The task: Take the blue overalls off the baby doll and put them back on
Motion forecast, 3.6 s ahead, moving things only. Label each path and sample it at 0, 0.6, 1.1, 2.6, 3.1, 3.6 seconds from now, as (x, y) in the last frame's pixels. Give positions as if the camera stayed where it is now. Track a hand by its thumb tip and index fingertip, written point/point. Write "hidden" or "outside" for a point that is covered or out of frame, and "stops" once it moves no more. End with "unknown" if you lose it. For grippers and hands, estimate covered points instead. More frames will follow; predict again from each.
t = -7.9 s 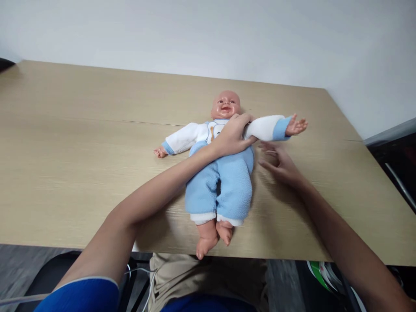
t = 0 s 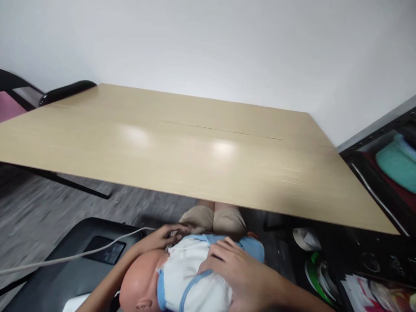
baby doll: (192, 273) (201, 249) (201, 248) (203, 256) (204, 259) (202, 262)
blue overalls: (237, 249) (231, 235) (229, 242) (242, 261) (241, 269) hidden
right hand: outside/(196, 274) (214, 260)/(213, 262) (236, 273)/(239, 274) (224, 222)/(230, 225) (241, 241)/(243, 248) unknown

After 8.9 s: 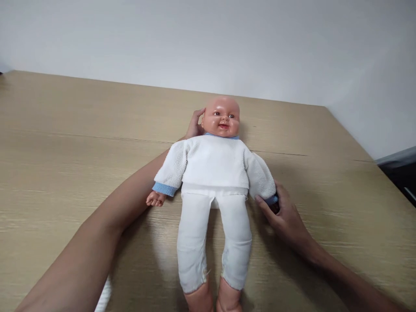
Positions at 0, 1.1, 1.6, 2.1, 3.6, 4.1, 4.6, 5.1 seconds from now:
right hand: (255, 195)/(261, 180) (254, 197)/(268, 172) (255, 196)/(266, 173) (255, 196)/(266, 175) (256, 197)/(264, 178) (257, 193)/(264, 176) (270, 217)/(287, 189) outside/(238, 299)

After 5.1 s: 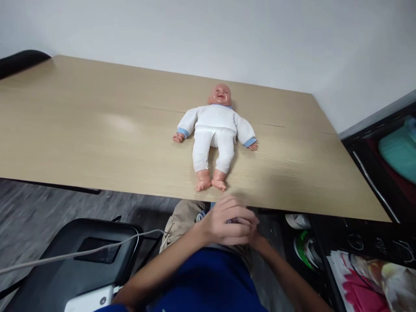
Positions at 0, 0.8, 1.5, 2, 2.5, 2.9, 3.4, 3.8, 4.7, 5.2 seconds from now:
blue overalls: (211, 211) (224, 222) (221, 206) (233, 125) (224, 121) (219, 112) (220, 119) (224, 120) (221, 110) (220, 149)
left hand: (251, 240)/(252, 240) (218, 207)/(217, 204) (206, 207)/(197, 197) (239, 104)/(224, 104) (230, 101)/(223, 105) (228, 102)/(230, 103) (208, 129)/(202, 118) (211, 121)/(206, 119) unknown
right hand: (226, 224)/(225, 215) (234, 207)/(231, 205) (248, 199)/(245, 198) (259, 84)/(261, 94) (246, 120)/(242, 123) (236, 139)/(228, 130) (230, 133)/(220, 129) (236, 118)/(224, 116) (236, 147)/(222, 141) (217, 160)/(219, 150)

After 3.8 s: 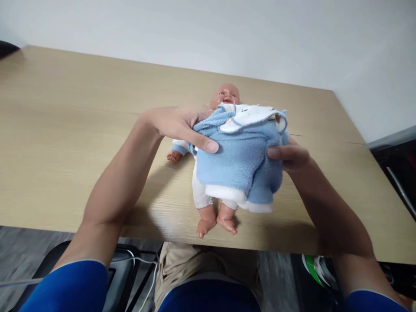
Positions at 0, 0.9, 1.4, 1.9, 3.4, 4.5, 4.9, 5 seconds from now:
blue overalls: (239, 154) (243, 159) (239, 216) (221, 207) (214, 197) (230, 192) (237, 190) (237, 191)
right hand: (258, 150)/(235, 136) (261, 204)/(235, 178) (230, 215)/(230, 190) (226, 202)/(239, 205) (216, 203)/(215, 189) (241, 180)/(244, 171) (248, 181)/(244, 177) (245, 191)/(246, 187)

